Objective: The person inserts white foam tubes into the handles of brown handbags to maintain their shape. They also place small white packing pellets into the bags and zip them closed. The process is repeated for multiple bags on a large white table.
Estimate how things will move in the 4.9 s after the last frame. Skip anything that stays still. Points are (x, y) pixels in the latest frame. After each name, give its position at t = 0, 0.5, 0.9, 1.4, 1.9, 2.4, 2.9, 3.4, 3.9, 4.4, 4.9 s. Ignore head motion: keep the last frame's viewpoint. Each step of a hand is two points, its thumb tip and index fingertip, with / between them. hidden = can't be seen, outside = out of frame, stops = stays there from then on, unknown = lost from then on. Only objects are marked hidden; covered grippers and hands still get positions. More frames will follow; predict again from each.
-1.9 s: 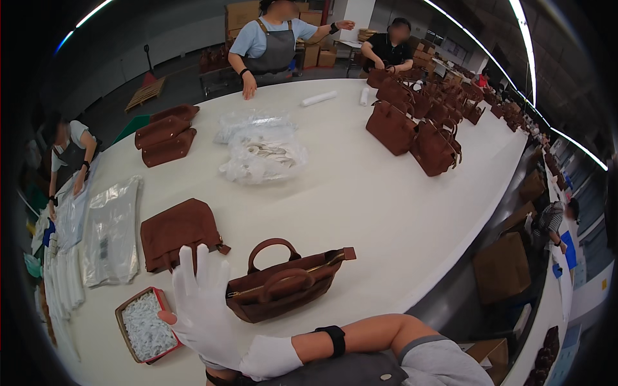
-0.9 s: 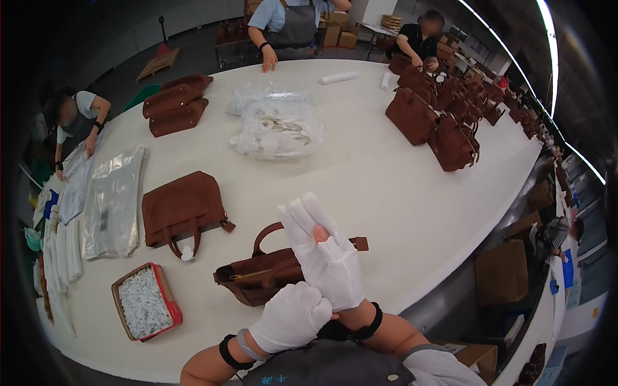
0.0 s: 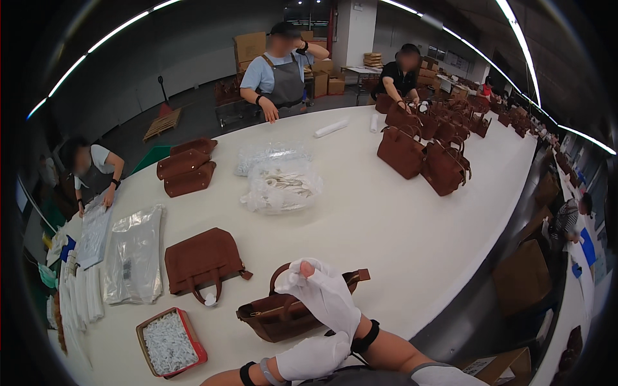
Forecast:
brown handbag: (285, 317) (285, 317) (285, 317) (285, 317) (285, 317) (285, 317) (285, 317) (285, 317) (285, 317) (280, 303) (285, 307)
small white zipper-pull sleeve: hidden hidden hidden hidden hidden hidden hidden (176, 315) (263, 287) (276, 291) (275, 302)
left hand: (340, 358)/(338, 352) (277, 332)/(293, 336) (224, 303)/(243, 264) (248, 310)/(278, 279) (237, 319)/(231, 311) (240, 311)/(236, 305) (182, 336)/(181, 331) (182, 319)/(178, 310) (262, 298)/(250, 268) (253, 313)/(250, 310) (256, 313)/(255, 312)
right hand: (298, 269)/(284, 262) (300, 322)/(284, 318) (275, 365)/(268, 351) (286, 367)/(281, 367) (378, 278)/(375, 269) (337, 251)/(336, 250) (333, 271)/(334, 273) (321, 267)/(317, 265) (271, 286)/(260, 287) (281, 284)/(278, 285) (285, 296)/(278, 297)

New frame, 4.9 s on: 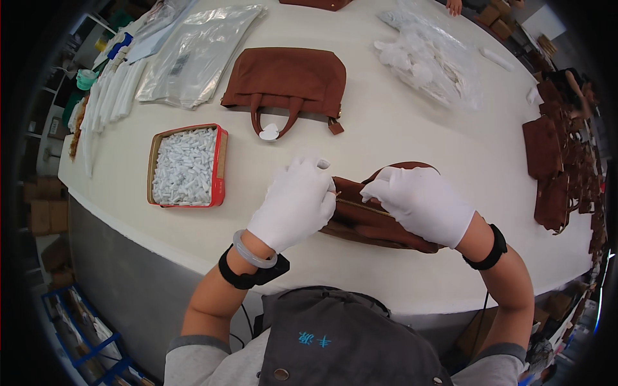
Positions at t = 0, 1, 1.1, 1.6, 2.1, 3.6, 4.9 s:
brown handbag: (377, 217) (380, 219) (381, 221) (377, 226) (382, 230) (376, 248) (353, 265)
small white zipper-pull sleeve: (365, 200) (359, 201) (360, 200) (349, 200) (341, 202) (331, 217) hidden
left hand: (327, 194)/(326, 190) (345, 188)/(324, 201) (346, 187)/(325, 201) (338, 188)/(341, 191) (336, 195)/(341, 200) (334, 251)/(341, 215) (311, 298)/(312, 285)
right hand: (384, 202)/(374, 195) (379, 215)/(366, 201) (380, 214)/(365, 199) (368, 214)/(352, 198) (359, 210)/(336, 192) (428, 253)/(436, 216) (413, 298)/(422, 281)

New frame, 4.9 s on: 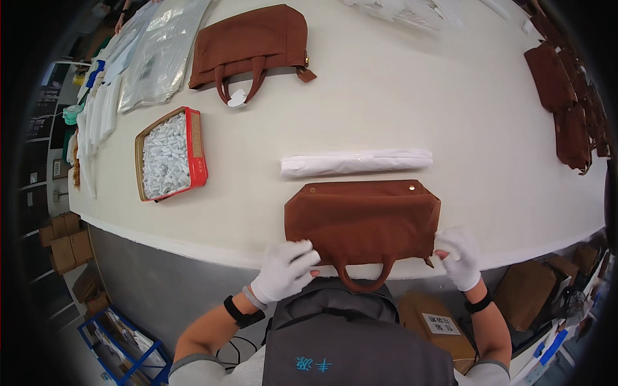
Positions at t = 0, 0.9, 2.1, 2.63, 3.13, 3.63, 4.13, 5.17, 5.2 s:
brown handbag: (362, 224) (364, 211) (363, 210) (355, 207) (365, 214) (372, 211) (376, 221) (235, 46) (236, 45)
white foam tube: (356, 162) (365, 181) (363, 171) (344, 165) (360, 188) (451, 118) (438, 115) stops
left hand: (312, 267)/(309, 252) (326, 205)/(315, 173) (336, 182)/(338, 151) (312, 205)/(283, 171) (316, 206)/(308, 189) (315, 212)/(303, 194) (315, 239)/(315, 207) (202, 39)/(207, 42) (204, 37)/(208, 41)
right hand: (431, 255)/(439, 233) (414, 211)/(424, 179) (366, 193)/(372, 161) (416, 182)/(417, 175) (439, 198)/(432, 189) (484, 192)/(485, 191) (455, 235)/(454, 226) (282, 10)/(293, 22) (284, 11)/(295, 22)

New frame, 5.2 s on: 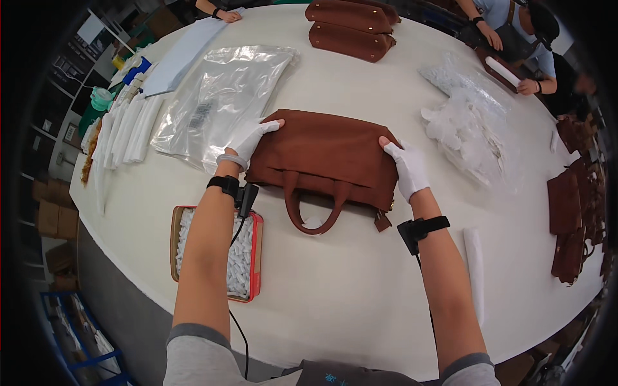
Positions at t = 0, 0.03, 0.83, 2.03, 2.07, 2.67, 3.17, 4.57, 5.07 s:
white paper tag: hidden hidden hidden hidden hidden (329, 252) (309, 233) (310, 219) (315, 221)
left hand: (283, 124)/(283, 124) (285, 122)/(283, 122) (336, 327)/(343, 319) (311, 320)/(316, 311) (309, 320)/(315, 311) (302, 255)/(303, 250) (296, 224)/(303, 217) (302, 217)/(305, 214) (307, 208)/(307, 207)
right hand: (382, 136)/(381, 145) (382, 136)/(383, 146) (473, 299)/(494, 284) (478, 124)/(478, 122) (482, 118)/(482, 116) (340, 255)/(336, 257) (319, 235)/(319, 239) (306, 231)/(303, 223) (308, 223)/(311, 224)

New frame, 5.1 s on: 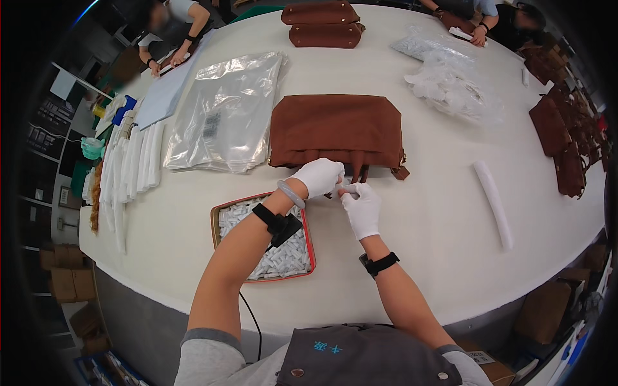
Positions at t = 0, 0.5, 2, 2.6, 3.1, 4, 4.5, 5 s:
white paper tag: (347, 188) (344, 190) (341, 188) (341, 185) (338, 188) (336, 190) (332, 191) (342, 200)
left hand: (337, 179)/(336, 179) (336, 181)/(336, 183) (337, 180)/(337, 179) (339, 178)/(338, 179) (337, 179)/(334, 180) (334, 182)/(335, 181) (329, 183)/(332, 179) (333, 194)/(329, 188)
right hand: (342, 192)/(344, 192) (343, 193)/(346, 196) (345, 195)/(341, 185) (343, 197)/(335, 188) (346, 197)/(337, 189) (353, 171)/(358, 180) (346, 188)/(351, 196) (357, 188)/(350, 191)

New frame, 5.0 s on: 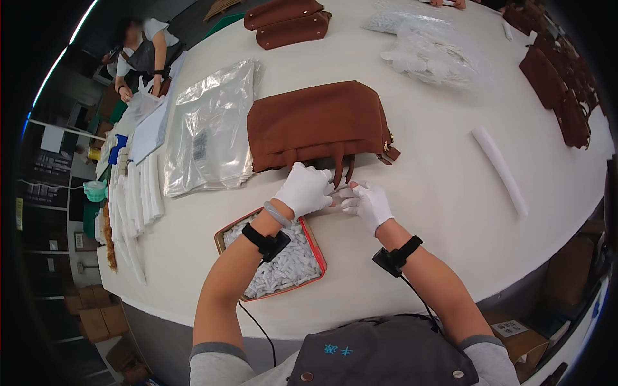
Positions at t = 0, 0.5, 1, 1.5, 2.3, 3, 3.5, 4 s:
white paper tag: (339, 197) (319, 183) (306, 176) (308, 171) (317, 191) (319, 196) (316, 190) (315, 192)
left hand: (328, 193)/(323, 187) (313, 191)/(311, 183) (296, 183)/(303, 170) (299, 181)/(303, 167) (309, 192)/(310, 185) (315, 200)/(315, 191) (301, 192)/(303, 192) (310, 197)/(314, 189)
right hand: (351, 182)/(346, 185) (325, 166)/(326, 164) (321, 157)/(326, 168) (329, 153)/(326, 163) (322, 197)/(325, 194) (325, 199)/(324, 198) stops

